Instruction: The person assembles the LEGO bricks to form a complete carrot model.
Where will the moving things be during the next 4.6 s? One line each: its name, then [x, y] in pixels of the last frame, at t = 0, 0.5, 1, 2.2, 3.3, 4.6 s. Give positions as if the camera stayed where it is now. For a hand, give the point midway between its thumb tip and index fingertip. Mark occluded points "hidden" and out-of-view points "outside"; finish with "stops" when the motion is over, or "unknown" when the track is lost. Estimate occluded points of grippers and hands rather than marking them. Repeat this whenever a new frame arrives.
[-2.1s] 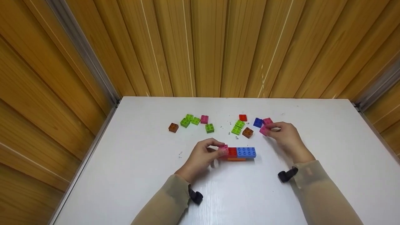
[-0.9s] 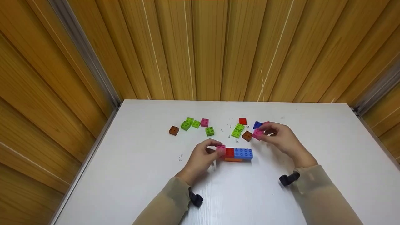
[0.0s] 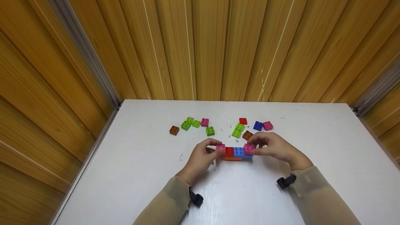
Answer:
left hand: [227, 148] [227, 148] [227, 149] [227, 149] [226, 148] [176, 131]

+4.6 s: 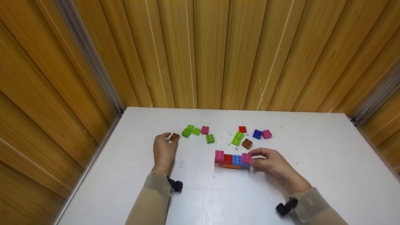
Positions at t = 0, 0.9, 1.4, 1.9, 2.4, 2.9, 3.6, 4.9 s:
brown square LEGO brick: [174, 137] [183, 133] [205, 135] [221, 146] [228, 154] [227, 158] stops
left hand: [177, 138] [187, 136] [209, 138] [224, 148] [230, 156] [231, 160] [232, 162] [233, 162]
right hand: [252, 160] [251, 159] [251, 160] [251, 162] [251, 163] [251, 163] [251, 163] [256, 139]

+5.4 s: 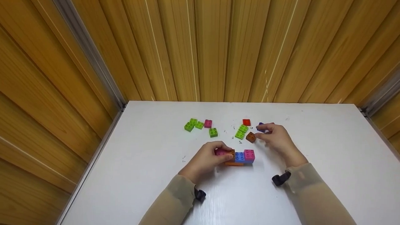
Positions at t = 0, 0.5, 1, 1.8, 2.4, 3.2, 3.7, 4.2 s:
brown square LEGO brick: [251, 137] [251, 138] [252, 140] [246, 139] [241, 151] [239, 153] stops
right hand: [259, 133] [255, 141] [255, 142] [250, 140] [245, 152] [244, 155] stops

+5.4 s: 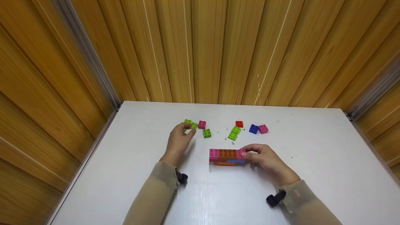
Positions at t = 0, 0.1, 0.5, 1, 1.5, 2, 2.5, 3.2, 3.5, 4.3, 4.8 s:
lime green square LEGO brick: [183, 127] [183, 127] [183, 127] [185, 127] [199, 131] [210, 139] [218, 148] stops
left hand: [198, 130] [191, 127] [185, 130] [187, 131] [200, 135] [212, 141] [220, 150] [223, 152] [221, 153] [222, 152] [209, 133]

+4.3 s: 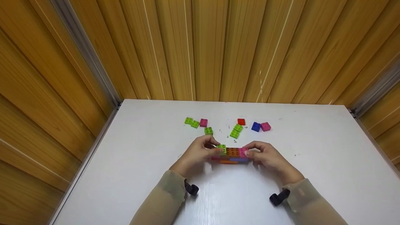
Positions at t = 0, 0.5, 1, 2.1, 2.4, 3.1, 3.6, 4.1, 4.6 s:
lime green square LEGO brick: [208, 131] [208, 131] [209, 131] [208, 130] [212, 128] [228, 133] [239, 144] [240, 149] [240, 150]
left hand: [224, 151] [211, 131] [211, 132] [211, 133] [215, 131] [231, 136] [242, 147] [243, 152] [243, 152]

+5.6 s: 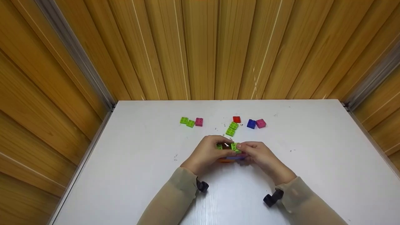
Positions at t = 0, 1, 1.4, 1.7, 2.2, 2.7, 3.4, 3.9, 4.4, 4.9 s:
pink square LEGO brick: [199, 122] [199, 122] [199, 122] [199, 122] [199, 122] [199, 122] [200, 124] [206, 124] [215, 130] [221, 138]
left hand: [240, 152] [239, 152] [239, 153] [239, 153] [228, 138] [203, 121] [202, 126] [210, 127] [218, 134] [225, 143]

